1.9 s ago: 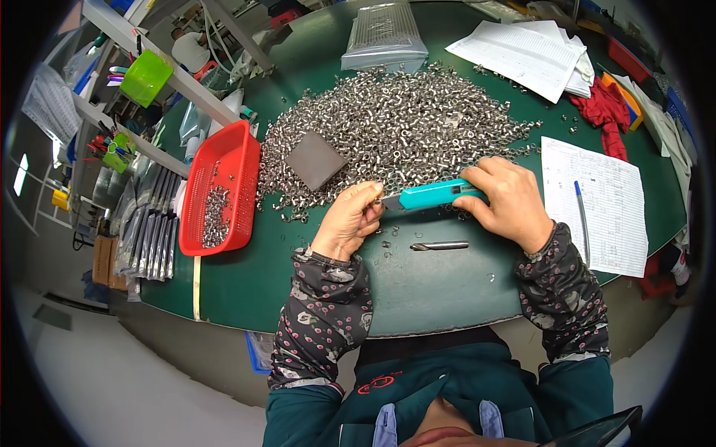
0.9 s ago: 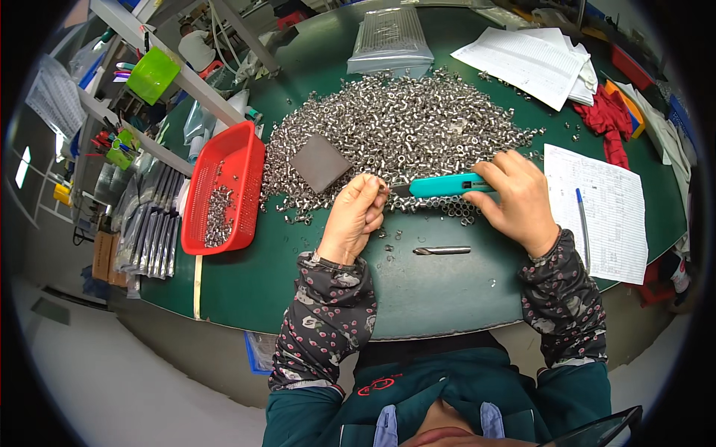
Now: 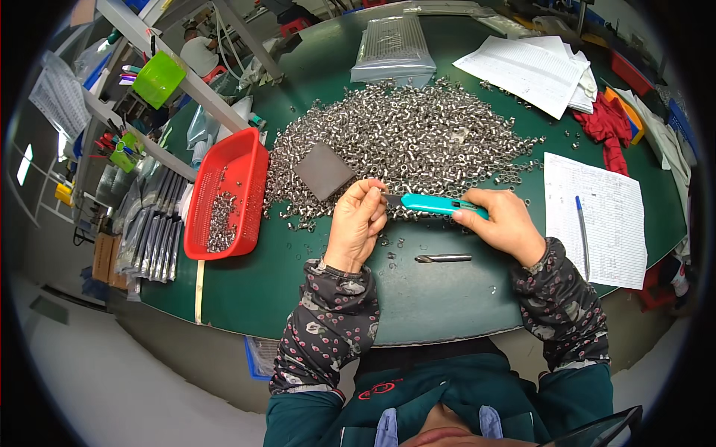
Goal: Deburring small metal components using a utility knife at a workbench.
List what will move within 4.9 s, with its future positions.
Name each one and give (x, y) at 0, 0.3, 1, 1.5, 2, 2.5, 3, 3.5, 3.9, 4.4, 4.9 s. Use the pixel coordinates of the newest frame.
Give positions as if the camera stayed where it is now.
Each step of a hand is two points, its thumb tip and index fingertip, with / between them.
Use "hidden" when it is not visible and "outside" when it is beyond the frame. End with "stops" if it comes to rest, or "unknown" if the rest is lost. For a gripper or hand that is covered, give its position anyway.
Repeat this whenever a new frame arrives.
teal utility knife: (437, 206) (437, 204) (438, 202) (438, 201) (438, 202) (444, 205) (442, 203) (446, 196) (442, 199) (445, 191) (446, 191)
right hand: (456, 217)/(465, 210) (456, 216)/(467, 206) (457, 213)/(471, 200) (460, 213)/(471, 198) (459, 213)/(473, 201) (467, 211)/(481, 197) (464, 216)/(477, 200) (464, 210)/(478, 198) (463, 213)/(476, 201) (464, 205)/(479, 199) (464, 206)/(480, 198)

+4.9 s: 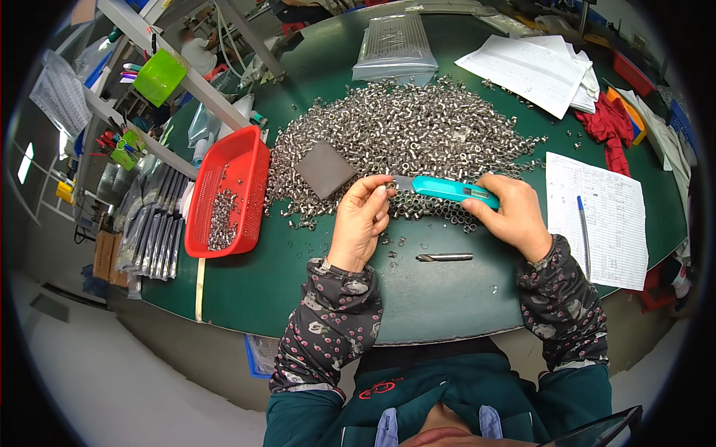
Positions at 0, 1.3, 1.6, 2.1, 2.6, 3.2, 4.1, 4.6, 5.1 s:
teal utility knife: (447, 190) (463, 159) (459, 161) (459, 164) (457, 167) (456, 165) (441, 198) stops
small metal ring: (390, 188) (457, 226) (467, 229) hidden hidden hidden hidden hidden hidden
left hand: (382, 190)/(388, 179) (449, 229)/(449, 224) (461, 236)/(460, 231) (447, 234)/(447, 226) (449, 229)/(446, 223) (446, 229)/(439, 224) (370, 181)/(380, 179) (373, 183)/(381, 183) (372, 183)/(381, 187)
right hand: (466, 205)/(481, 197) (477, 179)/(486, 176) (474, 181)/(484, 176) (473, 184)/(483, 179) (471, 186)/(483, 183) (470, 185)/(483, 182) (459, 213)/(472, 204) stops

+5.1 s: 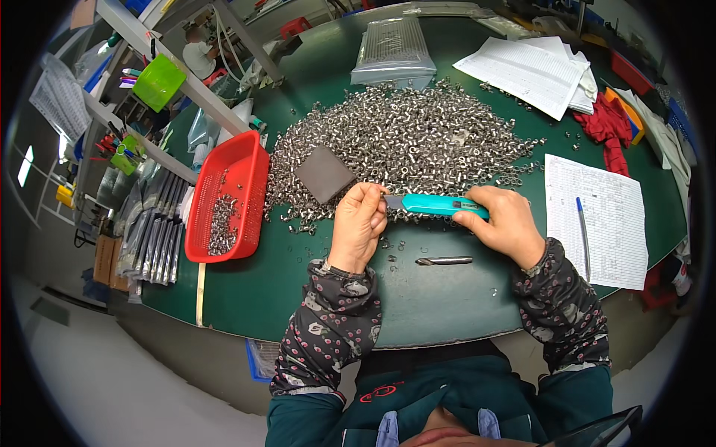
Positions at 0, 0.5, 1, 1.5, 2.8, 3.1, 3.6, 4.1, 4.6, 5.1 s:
small metal ring: (384, 193) (384, 194) (385, 193) (386, 200) (404, 215) (387, 196) stops
left hand: (372, 187)/(381, 191) (375, 187)/(382, 194) (376, 186)/(383, 198) (381, 189)/(383, 207) (402, 213)/(397, 228) (374, 189)/(386, 193) (373, 190)/(377, 185) (374, 193)/(378, 188) (375, 193)/(381, 188) (376, 192)/(384, 190)
right hand: (457, 218)/(471, 206) (458, 217)/(474, 204) (460, 217)/(475, 202) (464, 218)/(480, 204) (482, 212)/(488, 191) (476, 210)/(488, 191) (458, 218)/(471, 212) (455, 221)/(466, 219) (458, 218)/(472, 209) (460, 216)/(476, 203)

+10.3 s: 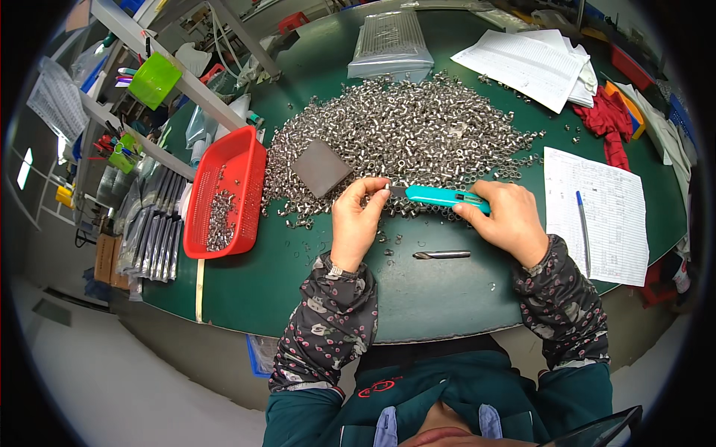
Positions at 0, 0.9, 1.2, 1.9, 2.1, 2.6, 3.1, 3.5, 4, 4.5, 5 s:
teal utility knife: (441, 197) (442, 187) (445, 184) (438, 197) (437, 199) (447, 179) (445, 181) (458, 156) (450, 162) (441, 164) (440, 176)
small metal ring: (389, 187) (388, 186) (384, 183) (380, 186) (379, 188) (378, 190) (380, 189) (419, 195) hidden hidden hidden
left hand: (384, 193)/(384, 184) (382, 190)/(385, 182) (377, 187)/(382, 179) (369, 183)/(380, 183) (369, 181)/(382, 186) (369, 179)/(382, 198) (372, 183)/(384, 192) (418, 198)/(416, 203) (445, 223)/(441, 214) (435, 216)/(429, 217) (432, 204)/(431, 211)
right hand: (459, 210)/(478, 205) (461, 201)/(478, 198) (462, 199)/(481, 197) (456, 210)/(473, 203) (456, 213)/(474, 205) (464, 197)/(483, 193) (465, 198)/(483, 194) (472, 178)/(489, 176) (468, 182)/(484, 176) (458, 184)/(469, 177) (443, 225)/(440, 207)

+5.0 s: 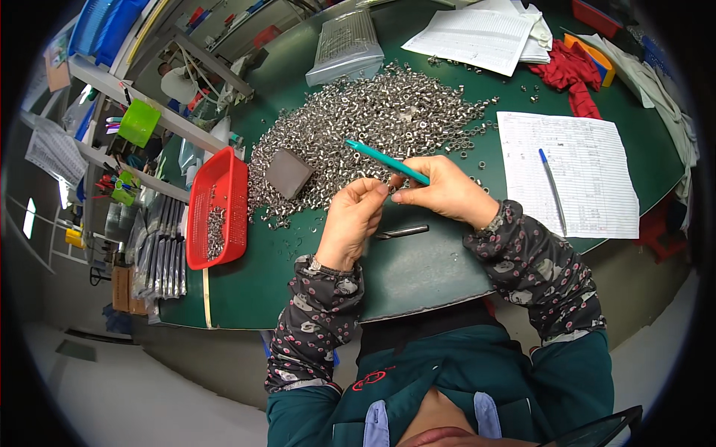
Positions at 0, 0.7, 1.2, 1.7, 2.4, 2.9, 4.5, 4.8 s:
teal utility knife: (386, 160) (373, 185) (377, 181) (378, 177) (387, 188) (387, 181) (390, 186) (390, 188)
small metal ring: hidden hidden hidden hidden (387, 199) (336, 185) stops
left hand: (383, 186)/(384, 193) (385, 202)/(387, 202) (361, 202)/(363, 207) (324, 207)/(324, 206) (379, 196)/(379, 207) (325, 186)/(334, 178) stops
right hand: (395, 204)/(393, 188) (399, 207)/(394, 193) (399, 208)/(396, 195) (400, 205)/(395, 193) (393, 207)/(383, 189) (404, 200)/(409, 178) (406, 198)/(421, 186) (407, 200)/(422, 186)

